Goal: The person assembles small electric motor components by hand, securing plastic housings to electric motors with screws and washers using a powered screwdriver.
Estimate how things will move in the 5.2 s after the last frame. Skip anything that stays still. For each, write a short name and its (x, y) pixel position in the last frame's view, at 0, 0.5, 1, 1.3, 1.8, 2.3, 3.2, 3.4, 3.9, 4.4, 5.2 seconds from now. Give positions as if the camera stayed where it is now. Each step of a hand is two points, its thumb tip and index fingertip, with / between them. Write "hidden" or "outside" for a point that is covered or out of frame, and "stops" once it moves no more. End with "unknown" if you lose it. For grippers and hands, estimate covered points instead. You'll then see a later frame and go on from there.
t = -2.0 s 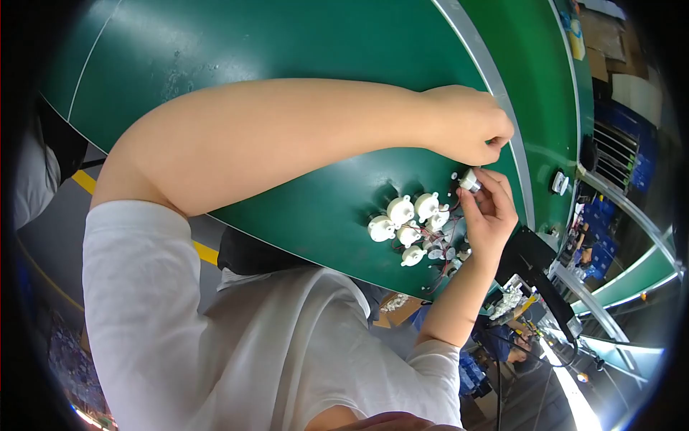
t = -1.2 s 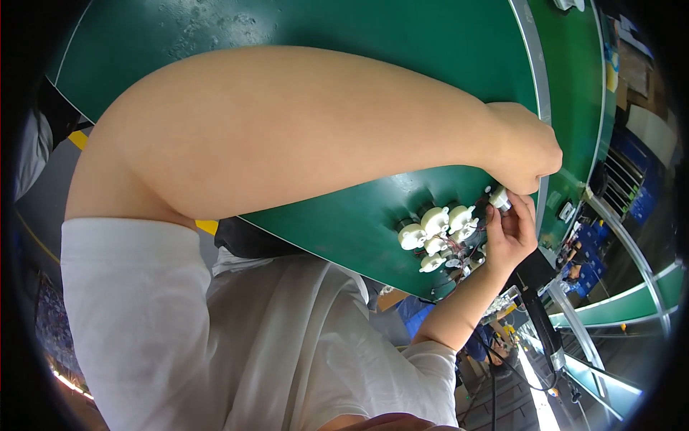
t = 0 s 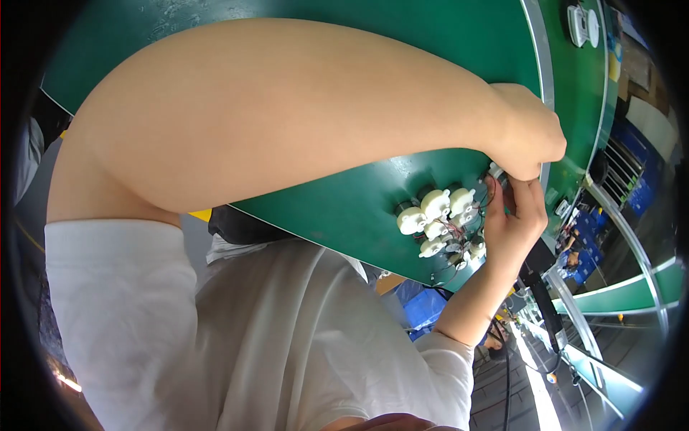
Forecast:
small motor with white housing and wires: (496, 170) (491, 184) (495, 198) (491, 198) (500, 208) (506, 204) (527, 223) (526, 187) (455, 198) stops
small motor with white housing and wires: hidden hidden hidden hidden hidden hidden (493, 238) (493, 238) (515, 259) (497, 234) (487, 298)
left hand: (522, 162)/(517, 155) (524, 162)/(518, 155) (523, 156)/(518, 149) (521, 155)/(515, 149) (520, 155)/(514, 150) (518, 157)/(512, 150) (489, 197)/(523, 197) (471, 146)/(503, 138) (408, 150)/(430, 134) (492, 120)/(511, 118) (505, 136)/(513, 135)
right hand: (496, 181)/(508, 166) (489, 194)/(502, 180) (485, 200)/(499, 194) (484, 200)/(496, 192) (502, 211)/(504, 198) (499, 205)/(511, 206) (544, 245)/(532, 238) (503, 230)/(502, 227) (514, 250)/(514, 240) (496, 230)/(496, 218) (482, 303)/(488, 292)

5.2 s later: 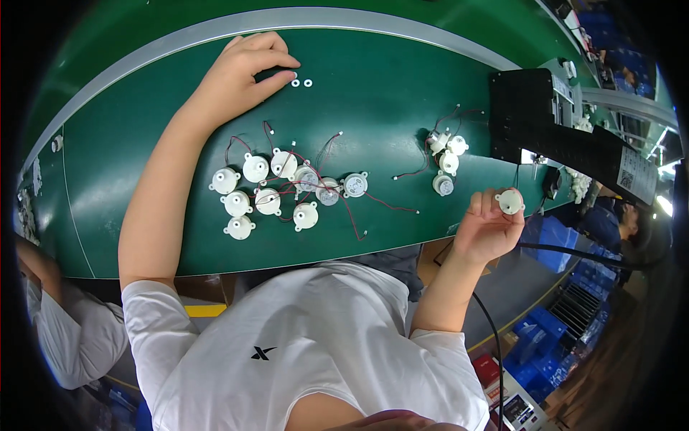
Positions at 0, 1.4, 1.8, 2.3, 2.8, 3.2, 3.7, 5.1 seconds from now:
small motor with white housing and wires: (509, 200) (358, 53) (356, 56) (351, 56) (351, 53) (354, 52) (352, 57) (325, 65)
left hand: (285, 77)/(291, 66) (286, 94)/(301, 75) (296, 104)/(300, 96) (305, 94)/(303, 84) (316, 91)/(318, 83) (321, 93)/(322, 92) (270, 52)/(279, 43) (300, 79)/(297, 82)
right hand: (520, 210)/(511, 191) (370, 50)/(365, 46) (365, 54)/(361, 48) (360, 51)/(355, 47) (363, 48)/(357, 44) (367, 46)/(361, 43) (367, 50)/(362, 45) (348, 61)/(345, 53)

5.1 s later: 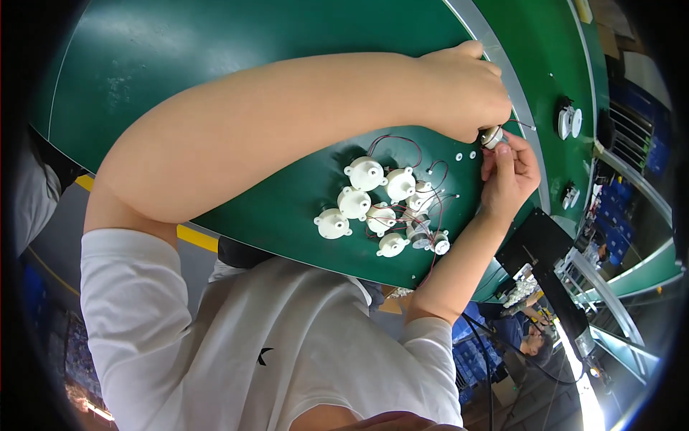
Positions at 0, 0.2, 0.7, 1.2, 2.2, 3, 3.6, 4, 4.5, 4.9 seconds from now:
small motor with white housing and wires: (492, 137) (490, 135) (486, 127) (482, 123) (491, 143) (446, 154) (410, 164) stops
small motor with white housing and wires: hidden hidden hidden hidden hidden (484, 234) (520, 233) (513, 172) (503, 164) (494, 165)
left hand: (465, 123)/(459, 121) (487, 102)/(486, 101) (503, 90)/(506, 91) (505, 91)/(508, 92) (491, 131)/(515, 125) (412, 191)/(422, 184) (421, 173)/(422, 169) (486, 114)/(490, 122) (499, 111)/(499, 118) (501, 112)/(503, 119)
right hand: (498, 143)/(499, 133) (496, 142)/(500, 132) (491, 133)/(501, 124) (491, 131)/(501, 120) (504, 137)/(497, 135) (498, 236)/(511, 227) (506, 231)/(529, 218) (526, 182)/(520, 154) (520, 178)/(510, 147) (498, 179)/(503, 153)

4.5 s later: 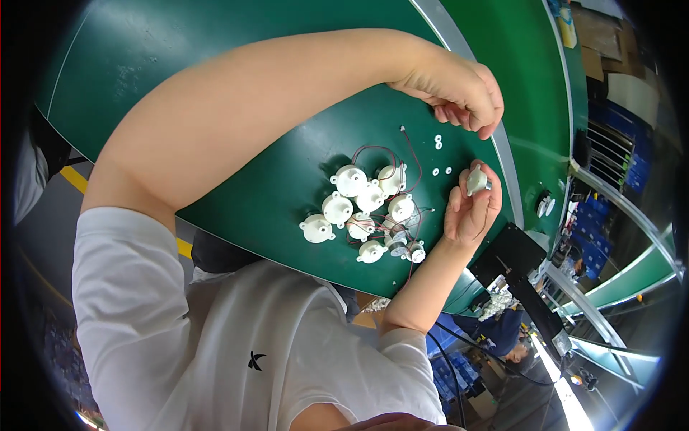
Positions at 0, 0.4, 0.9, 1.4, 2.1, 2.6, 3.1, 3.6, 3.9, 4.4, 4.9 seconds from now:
small motor with white housing and wires: (477, 181) (468, 182) (467, 182) (465, 177) (462, 170) (461, 176) (463, 197) (460, 182) (462, 182) (481, 187) (428, 200)
left hand: (473, 133)/(474, 140) (475, 134)/(477, 141) (480, 141)/(470, 125) (485, 140)/(478, 134) (492, 138)/(482, 126) (488, 140)/(476, 126) (486, 139)/(479, 132) (484, 140)/(473, 118) (477, 143)/(491, 144) (467, 195)/(489, 186) (399, 192)/(408, 151)
right hand: (492, 194)/(484, 166) (471, 195)/(477, 172) (462, 190)/(475, 172) (463, 184)/(473, 167) (461, 176)/(470, 164) (456, 179)/(467, 168) (462, 196)/(468, 192) (456, 184)/(465, 185) (463, 182)/(465, 182) (493, 180)/(482, 177) (424, 266)/(436, 248)

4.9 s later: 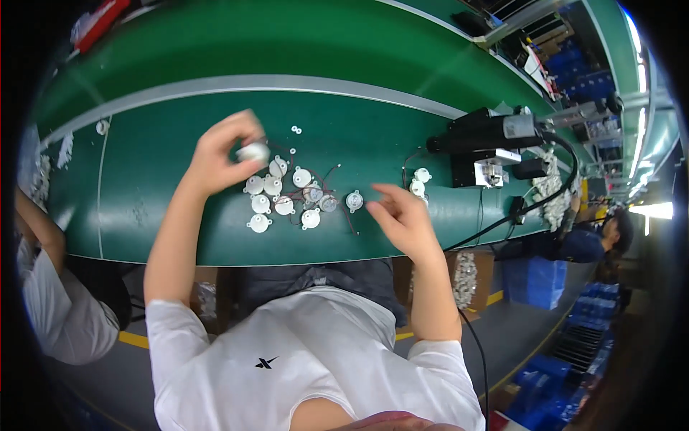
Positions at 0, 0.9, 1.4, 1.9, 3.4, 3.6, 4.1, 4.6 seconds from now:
small motor with white housing and wires: (253, 153) (243, 218) stops
small motor with white housing and wires: (390, 205) (417, 215) (371, 120) (370, 119) (366, 143) (369, 146) stops
left hand: (262, 166)/(254, 147) (265, 147)/(267, 140) (302, 155)/(300, 151) (289, 155)/(290, 152) (237, 73)/(238, 73) stops
right hand: (373, 205)/(376, 187) (409, 220)/(426, 196) (379, 122)/(374, 105) (372, 120)/(365, 110) (365, 154)/(365, 129) (366, 156)/(367, 121) (367, 157)/(364, 137) (372, 154)/(361, 139)

